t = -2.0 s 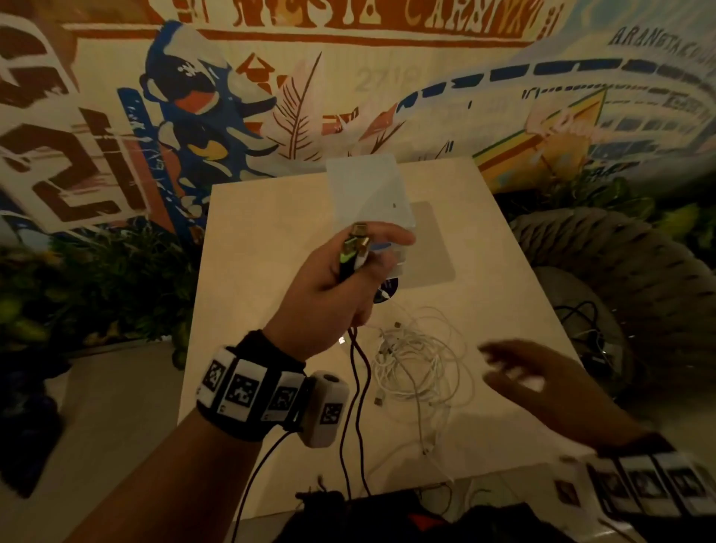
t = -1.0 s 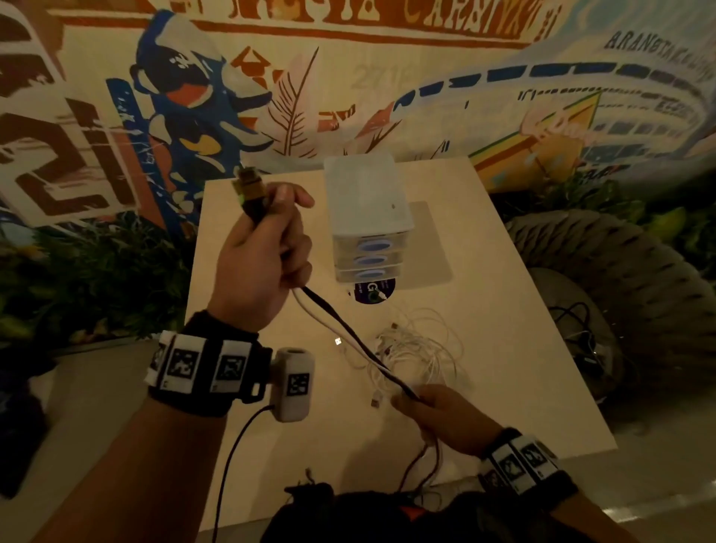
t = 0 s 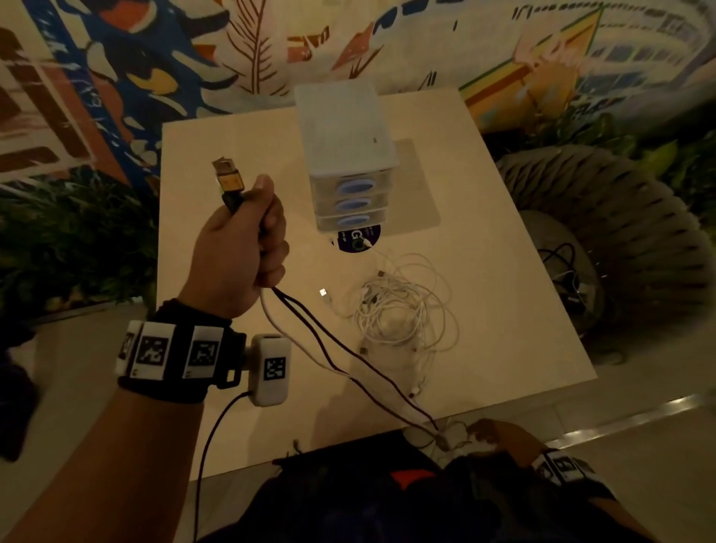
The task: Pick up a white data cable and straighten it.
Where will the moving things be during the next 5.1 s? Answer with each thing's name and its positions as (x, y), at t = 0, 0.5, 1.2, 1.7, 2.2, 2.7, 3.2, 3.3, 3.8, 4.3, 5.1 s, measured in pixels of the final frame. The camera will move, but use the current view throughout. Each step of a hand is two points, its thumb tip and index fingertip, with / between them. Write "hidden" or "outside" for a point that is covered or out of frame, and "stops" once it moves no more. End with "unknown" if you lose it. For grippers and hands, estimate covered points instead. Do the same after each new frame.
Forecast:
bundle of black and white cables: (308, 325) (286, 340) (283, 339) (327, 305) (278, 287) (309, 297) (306, 298) (299, 293) (312, 290) (322, 338) (353, 339)
white data cable: (352, 313) (352, 313) (325, 238) (350, 220) (323, 174) (357, 116) (379, 142) (392, 182) (360, 331) (305, 415) hidden
left hand: (264, 179)/(264, 223) (260, 221)/(263, 260) (275, 241)/(304, 249) (324, 207)/(341, 239) (235, 177)/(255, 208) (338, 199)/(342, 167) (313, 194)/(334, 197) (283, 179)/(311, 193) (295, 166)/(322, 187) (330, 220)/(371, 237) (329, 215)/(344, 261)
right hand: (458, 463)/(471, 443) (342, 317)/(344, 310) (351, 249)/(355, 248) (342, 265)/(344, 255) (399, 218)/(406, 235) (354, 212)/(369, 221) (429, 221)/(428, 235) (471, 247)/(466, 260) (419, 400)/(416, 414) (392, 349)/(380, 307) (355, 370)/(389, 392)

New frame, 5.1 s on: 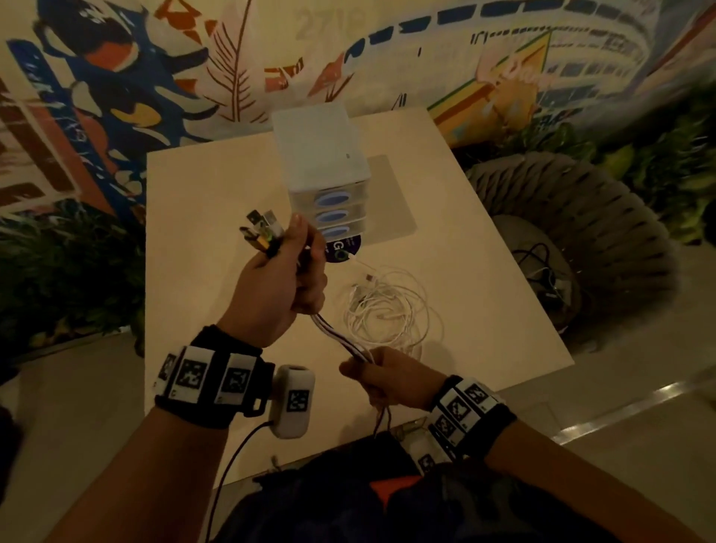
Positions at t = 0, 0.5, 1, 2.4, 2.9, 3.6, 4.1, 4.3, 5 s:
bundle of black and white cables: (333, 334) (334, 347) (316, 362) (298, 350) (324, 349) (346, 332) (334, 336) (337, 343) (333, 335)
white data cable: (386, 280) (386, 280) (386, 280) (373, 252) (420, 231) (398, 233) (382, 237) (390, 242) (375, 250)
left hand: (302, 219)/(318, 260) (300, 224)/(314, 264) (292, 246)/(302, 283) (291, 264)/(303, 295) (327, 255)/(348, 266) (364, 262)/(380, 267) (356, 277)/(367, 265) (361, 291)/(387, 267) (361, 275)/(376, 249)
right hand: (339, 367)/(372, 385) (421, 430)/(436, 446) (420, 356)/(425, 363) (388, 267)/(389, 267) (415, 226)/(411, 221) (390, 241)/(396, 226) (388, 245)/(375, 258) (387, 244)/(376, 269) (370, 270)/(378, 269)

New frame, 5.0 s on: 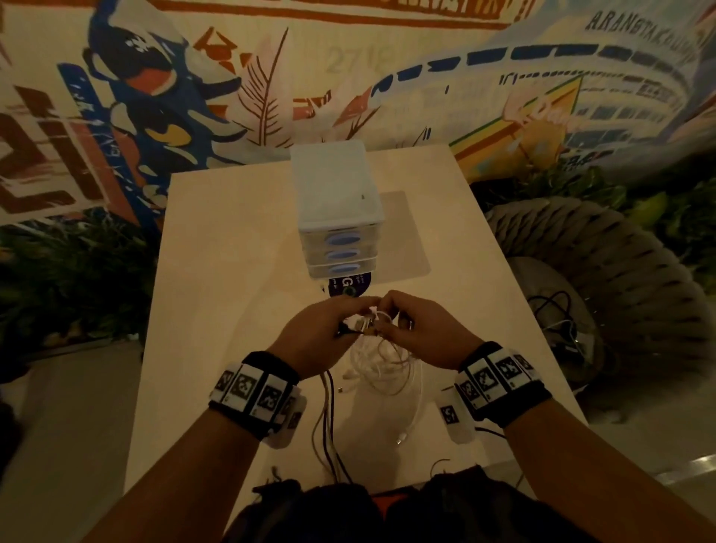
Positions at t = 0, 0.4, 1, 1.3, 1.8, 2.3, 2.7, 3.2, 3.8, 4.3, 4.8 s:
bundle of black and white cables: (329, 390) (320, 384) (321, 379) (315, 379) (305, 387) (330, 383) (333, 374) (301, 347) (269, 359) (290, 387) (320, 402)
white data cable: (375, 325) (371, 324) (364, 311) (371, 291) (384, 312) (393, 291) (366, 319) (360, 309) (376, 352) (330, 462) (348, 491)
left hand: (364, 327)/(383, 300) (341, 304)/(353, 310) (349, 296)/(364, 294) (339, 297)/(353, 294) (344, 322)/(354, 320) (349, 288)/(366, 304) (352, 279)/(354, 307) (262, 225)/(282, 253) (216, 204)/(245, 237) (277, 233)/(291, 275) (339, 271)/(338, 341)
right hand: (374, 324)/(382, 323) (391, 337)/(401, 334) (370, 324)/(369, 316) (390, 285)/(392, 277) (403, 305)/(413, 321) (405, 267)/(408, 263) (354, 315)/(355, 307) (403, 332)/(406, 360) (493, 338)/(494, 360) (409, 491)/(409, 493) (323, 380)/(308, 359)

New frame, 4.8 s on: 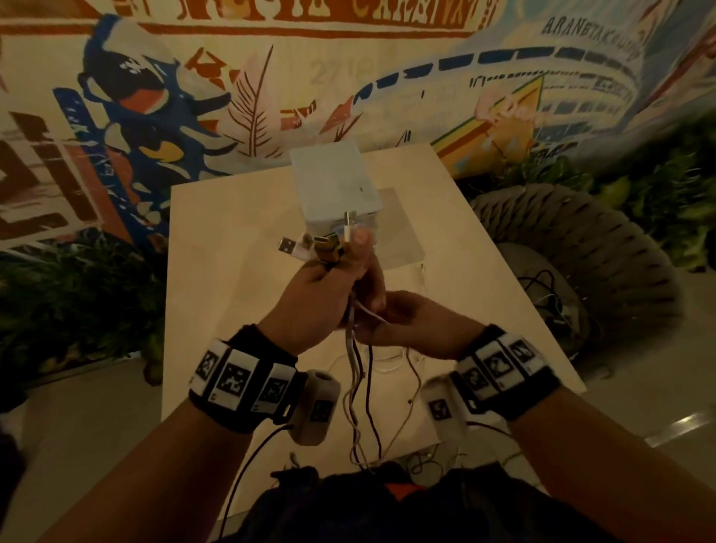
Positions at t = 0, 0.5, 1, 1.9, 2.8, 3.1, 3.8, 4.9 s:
bundle of black and white cables: (356, 347) (339, 330) (360, 349) (324, 373) (372, 351) (364, 337) (332, 343) (336, 330)
white data cable: (413, 294) (413, 294) (413, 294) (422, 283) (393, 232) (375, 278) (371, 196) (354, 264)
left hand: (366, 231)/(367, 292) (319, 240)/(328, 237) (318, 232)/(332, 267) (295, 284)/(279, 321) (381, 270)/(391, 273) (356, 243)/(366, 265) (332, 255)/(346, 265) (313, 231)/(330, 243)
right hand: (354, 333)/(338, 318) (376, 388)/(406, 406) (421, 430)/(445, 451) (415, 277)/(426, 276) (386, 226)/(387, 223) (362, 322)/(354, 309) (382, 241)/(379, 251) (381, 305)/(375, 312)

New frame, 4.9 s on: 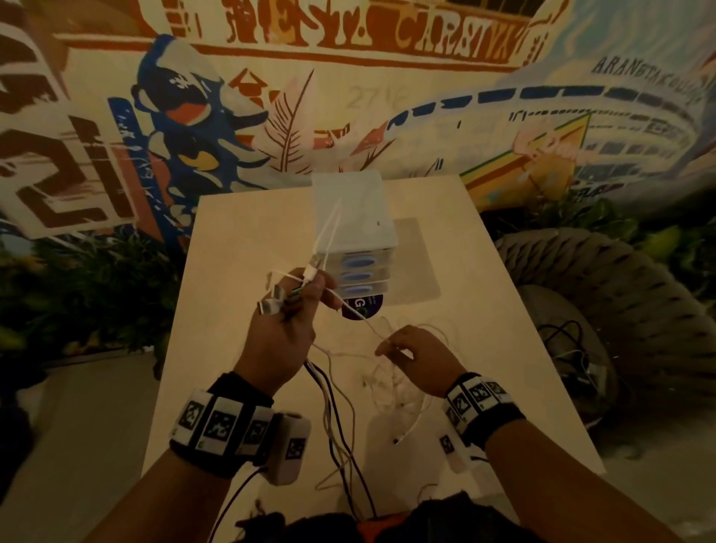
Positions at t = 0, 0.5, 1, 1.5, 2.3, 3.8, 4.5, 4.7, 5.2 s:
bundle of black and white cables: (322, 383) (300, 380) (288, 396) (321, 438) (306, 431) (332, 404) (328, 385) (326, 394) (331, 402)
white data cable: (352, 311) (348, 284) (388, 309) (436, 366) (387, 358) (326, 455) hidden hidden hidden
left hand: (313, 274)/(330, 287) (285, 269)/(303, 279) (291, 290)/(306, 303) (384, 379)/(386, 396) (353, 342)/(362, 367) (344, 278)/(353, 329) (350, 287)/(330, 311) (360, 303)/(338, 305) (348, 314)/(339, 334)
right hand: (383, 348)/(376, 353) (401, 318)/(391, 327) (485, 303)/(483, 295) (423, 276)/(408, 290) (395, 305)/(376, 319) (500, 459)/(493, 443) (332, 418)/(330, 383) (351, 329)/(368, 224) (305, 273)/(319, 288)

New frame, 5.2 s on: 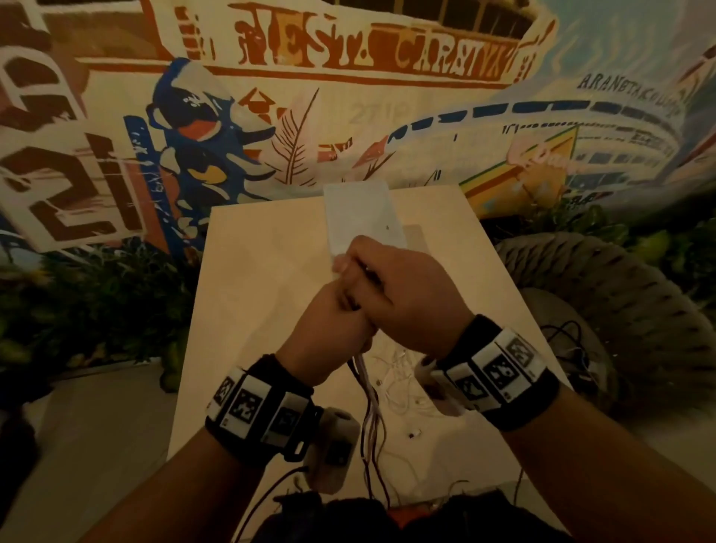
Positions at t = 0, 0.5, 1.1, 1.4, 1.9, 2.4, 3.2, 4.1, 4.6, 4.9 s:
bundle of black and white cables: (364, 378) (378, 384) (369, 355) (366, 375) (367, 413) (359, 428) (357, 420) (367, 424) (377, 410) (372, 410)
tangled white data cable: (403, 386) (403, 386) (403, 386) (403, 386) (403, 386) (403, 386) (429, 330) (430, 336) (438, 340) (431, 349)
left hand: (374, 302)/(368, 318) (382, 264)/(393, 286) (345, 248)/(366, 254) (339, 274)/(354, 270) (363, 314)/(375, 320) (355, 338)/(368, 345) (355, 343)/(369, 349) (380, 360)/(392, 345) (394, 337)/(402, 343) (381, 326)/(388, 337)
right hand: (340, 262)/(349, 277) (338, 348)/(326, 320) (368, 386)/(397, 416) (414, 477)/(447, 509) (448, 528)/(456, 524) (466, 378)/(465, 382) (431, 352)/(435, 346) (429, 336)/(425, 335) (418, 330)/(424, 297) (416, 356)/(410, 353)

